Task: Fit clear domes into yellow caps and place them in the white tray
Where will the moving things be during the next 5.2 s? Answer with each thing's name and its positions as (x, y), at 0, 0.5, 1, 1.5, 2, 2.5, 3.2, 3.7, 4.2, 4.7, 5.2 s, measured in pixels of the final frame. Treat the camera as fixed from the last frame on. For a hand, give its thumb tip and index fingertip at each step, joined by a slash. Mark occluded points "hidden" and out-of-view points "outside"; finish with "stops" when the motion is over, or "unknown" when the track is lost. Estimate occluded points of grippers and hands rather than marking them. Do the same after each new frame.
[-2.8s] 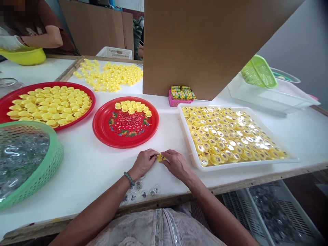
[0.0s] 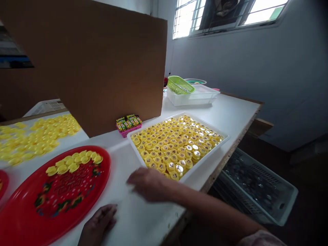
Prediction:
yellow cap: (98, 159) (98, 159) (98, 159) (98, 159) (98, 159) (98, 159) (98, 159) (98, 162) (106, 221) (107, 219) (109, 219)
clear printed dome: hidden hidden outside (102, 235) (104, 222) (102, 223) (114, 210) (113, 211) (113, 215) (106, 219) (108, 219)
right hand: (137, 185)/(130, 181) (119, 245)/outside outside (105, 241)/(101, 242) (104, 225)/(104, 230) (104, 223)/(104, 220) (111, 216)/(108, 209) (112, 216)/(108, 207) (113, 222)/(107, 214) (107, 223)/(102, 222) (108, 223)/(108, 222)

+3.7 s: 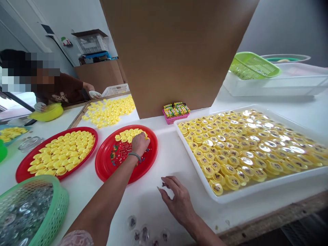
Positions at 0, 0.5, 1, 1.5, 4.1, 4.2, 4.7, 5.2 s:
yellow cap: (148, 139) (155, 189) (155, 188) (157, 189) hidden hidden hidden hidden
clear printed dome: (163, 184) (162, 189) (155, 188) (156, 189) hidden hidden hidden hidden
clear printed dome: (165, 236) (165, 236) (165, 236) (165, 236) hidden hidden hidden (159, 223)
left hand: (147, 139)/(146, 138) (157, 194)/(157, 186) (151, 193)/(155, 188) (150, 190)/(156, 187) (162, 183)/(159, 180) (160, 186)/(158, 182) (124, 149)/(126, 146) (132, 143)/(132, 142)
right hand: (163, 188)/(161, 180) (164, 194)/(159, 185) (157, 191)/(153, 189) (157, 191)/(157, 191) (239, 118)/(233, 114) (217, 145)/(208, 140) (156, 228)/(154, 233) (162, 230)/(162, 236)

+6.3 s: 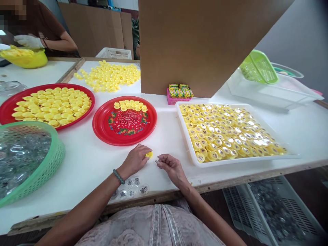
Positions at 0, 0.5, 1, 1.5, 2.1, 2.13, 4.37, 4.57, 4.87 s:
yellow cap: (150, 154) (149, 155) (149, 155) (149, 156) (151, 155) (151, 155) (249, 114) (251, 114) hidden
clear printed dome: (158, 162) (157, 161) (153, 166) (157, 156) (152, 154) (151, 155) (249, 114) (251, 114) hidden
left hand: (148, 156)/(153, 152) (156, 160)/(157, 160) (153, 163)/(152, 166) (147, 159)/(149, 152) (146, 155)/(151, 152) (146, 155)/(151, 152) unknown
right hand: (159, 162)/(159, 158) (161, 161)/(162, 158) (155, 170)/(152, 161) (156, 159)/(154, 152) (153, 157)/(151, 155) (153, 157)/(151, 156) (245, 113)/(245, 112) (248, 113)/(248, 112) (251, 109)/(245, 104)

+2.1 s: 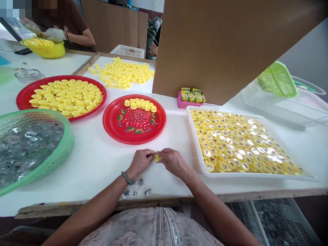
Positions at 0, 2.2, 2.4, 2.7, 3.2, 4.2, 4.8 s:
yellow cap: (158, 157) (264, 127) (267, 127) hidden hidden hidden hidden
clear printed dome: (158, 156) (264, 127) (266, 127) hidden hidden hidden hidden
clear printed dome: hidden hidden hidden hidden hidden (146, 174) (156, 164)
right hand: (160, 159)/(158, 157) (260, 125)/(260, 124) (264, 126)/(263, 124) (269, 122)/(263, 116) unknown

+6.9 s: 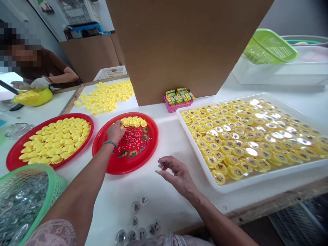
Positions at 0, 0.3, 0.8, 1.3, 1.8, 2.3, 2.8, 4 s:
yellow cap: (122, 127) (137, 145) (161, 184) (159, 183) (162, 180) stops
clear printed dome: (161, 165) (163, 168) (170, 187) (163, 182) (167, 180) (162, 181) stops
left hand: (124, 128)/(122, 124) (139, 147)/(139, 141) (160, 188)/(167, 185) (159, 188)/(159, 176) (159, 185)/(159, 173) (156, 182)/(162, 181) (157, 180)/(163, 179) (159, 180)/(161, 177)
right hand: (159, 172)/(159, 163) (160, 175)/(160, 166) (171, 192)/(170, 183) (166, 186)/(160, 181) (167, 185)/(165, 179) (167, 181)/(161, 183) (168, 178)/(163, 181) (163, 183)/(160, 181)

